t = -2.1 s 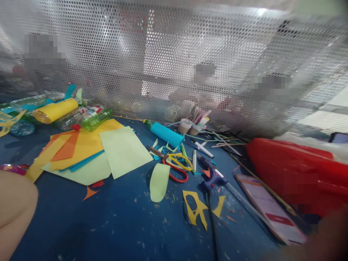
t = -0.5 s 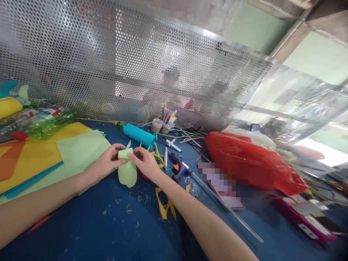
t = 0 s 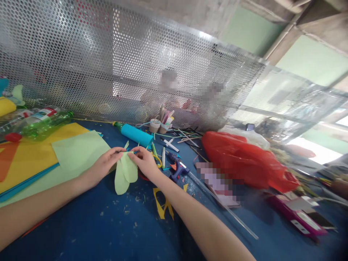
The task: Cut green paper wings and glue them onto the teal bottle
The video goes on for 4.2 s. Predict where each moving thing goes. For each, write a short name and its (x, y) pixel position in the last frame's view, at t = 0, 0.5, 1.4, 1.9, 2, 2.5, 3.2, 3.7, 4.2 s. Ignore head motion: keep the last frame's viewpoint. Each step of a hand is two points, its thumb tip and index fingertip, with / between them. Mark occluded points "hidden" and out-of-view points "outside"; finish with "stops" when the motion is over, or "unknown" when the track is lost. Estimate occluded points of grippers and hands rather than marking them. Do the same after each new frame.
red and yellow scissors: (150, 164) (150, 164) (150, 164) (150, 164) (150, 164) (150, 164) (150, 164) (141, 162) (142, 164)
light green paper wing: (125, 173) (114, 177) (125, 171) (125, 172) (124, 171) (122, 171) (123, 169) (119, 162) (116, 149)
left hand: (124, 154)/(127, 151) (125, 159)/(122, 152) (126, 160)/(126, 151) (127, 162)/(130, 156) (127, 163)/(130, 156) (126, 161)/(129, 155) (127, 162)/(129, 156) (122, 157)/(123, 149) (118, 143)/(118, 128)
right hand: (129, 153)/(130, 153) (139, 144)/(133, 153) (133, 150)/(135, 157) (133, 149)/(134, 157) (134, 148)/(135, 155) (129, 154)/(131, 154) (129, 155)/(132, 155) (141, 156)/(145, 153) (146, 172)/(147, 164)

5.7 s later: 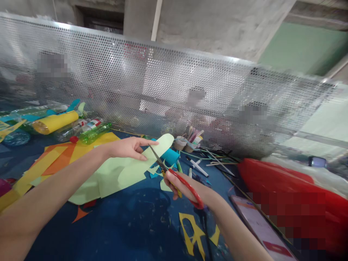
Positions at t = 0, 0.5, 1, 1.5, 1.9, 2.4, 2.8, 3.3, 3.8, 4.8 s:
red and yellow scissors: (173, 178) (172, 177) (171, 176) (170, 176) (188, 163) (186, 160) (180, 163) (182, 160) (180, 161) (174, 171)
light green paper wing: (148, 158) (147, 158) (147, 158) (145, 158) (156, 141) (167, 154) (158, 170) (157, 168) (154, 171) (148, 146)
light green paper wing: hidden hidden hidden hidden (133, 170) (131, 182) (131, 175) stops
left hand: (147, 160)/(159, 144) (146, 160)/(157, 143) (145, 161)/(156, 144) (144, 161)/(156, 143) (144, 163)/(154, 140) (142, 174)/(161, 150) (149, 149)/(152, 150) (155, 165)/(153, 163) (156, 165)/(154, 165) (149, 141)/(149, 143)
right hand: (166, 171)/(171, 188) (164, 170)/(172, 187) (163, 170)/(171, 186) (161, 171)/(172, 186) (183, 154)/(174, 169) (171, 164)/(178, 162) (169, 170)/(172, 168) (168, 164)/(173, 164) (164, 165)/(172, 165) (167, 165)/(166, 176)

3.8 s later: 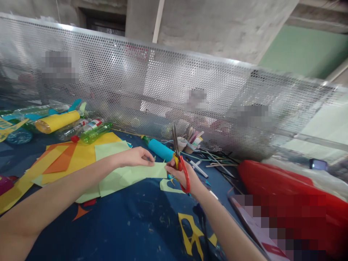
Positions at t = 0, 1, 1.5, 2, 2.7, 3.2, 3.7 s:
red and yellow scissors: (179, 161) (173, 171) (171, 169) stops
light green paper wing: (154, 170) (149, 146) (148, 147) (149, 149) (148, 150) stops
left hand: (156, 165)/(154, 165) (149, 141)/(150, 143) (151, 143)/(150, 144) (154, 147)/(152, 145) (154, 147)/(154, 147) stops
right hand: (164, 165)/(172, 165) (167, 165)/(166, 176) (164, 166)/(165, 177) unknown

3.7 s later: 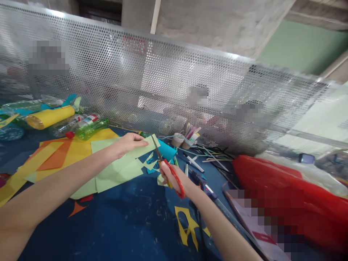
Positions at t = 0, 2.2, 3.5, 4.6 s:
red and yellow scissors: (167, 167) (174, 161) hidden (166, 167)
light green paper wing: (144, 147) (134, 154) (142, 146) (143, 149)
left hand: (150, 143)/(149, 145) (139, 153)/(142, 147) (147, 142)/(147, 141) (149, 143)/(148, 143)
right hand: (159, 161)/(164, 175) (168, 152)/(164, 167) unknown

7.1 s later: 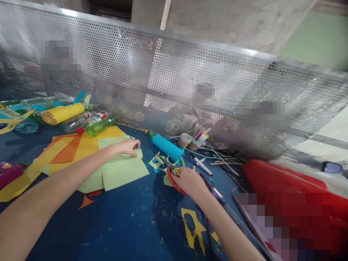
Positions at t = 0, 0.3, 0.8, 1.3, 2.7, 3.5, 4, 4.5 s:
red and yellow scissors: (173, 173) (173, 172) (172, 171) (185, 165) (191, 170) stops
light green paper wing: (134, 154) (135, 152) (140, 151) (143, 151) (152, 171) (156, 167) (158, 163) (158, 166)
light green paper wing: hidden hidden hidden hidden (160, 172) (159, 172) (160, 165) (160, 167)
left hand: (136, 156)/(139, 150) (142, 153)/(145, 145) (148, 152)/(149, 143) (151, 152)/(151, 148) (163, 159)/(162, 166) (163, 169)/(163, 161) (162, 165)/(161, 161) (162, 167)/(160, 162)
right hand: (172, 172)/(178, 177) (172, 172)/(178, 177) (172, 172)/(177, 174) (186, 161)/(190, 169) (166, 164)/(168, 166) (167, 164)/(169, 165) (170, 163)/(171, 164) (170, 162)/(171, 166)

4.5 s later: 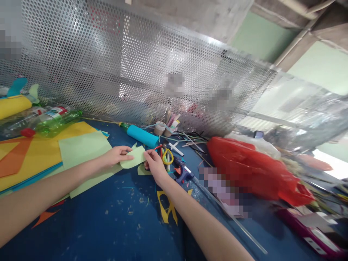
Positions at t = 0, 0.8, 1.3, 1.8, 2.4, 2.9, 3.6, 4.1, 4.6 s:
light green paper wing: (133, 157) (132, 159) (132, 158) (134, 159) (134, 159) (134, 160) (127, 160) (124, 154) (118, 149)
light green paper wing: (135, 158) (135, 159) (136, 158) (136, 159) (136, 160) (135, 160) (135, 164) (125, 176) (125, 176)
left hand: (136, 158)/(135, 154) (137, 163)/(138, 161) (136, 164)/(138, 161) (137, 160)/(138, 160) (137, 160)/(132, 164) (137, 161)/(133, 166) (137, 159)/(133, 163) (125, 151)/(129, 149) (116, 145)/(121, 142)
right hand: (144, 151)/(146, 155) (144, 152)/(146, 154) (144, 150)/(146, 153) (143, 152)/(145, 154) (145, 151)/(147, 153) (145, 151)/(146, 154) (142, 153)/(142, 154) (139, 159)/(136, 160) (153, 171)/(148, 160)

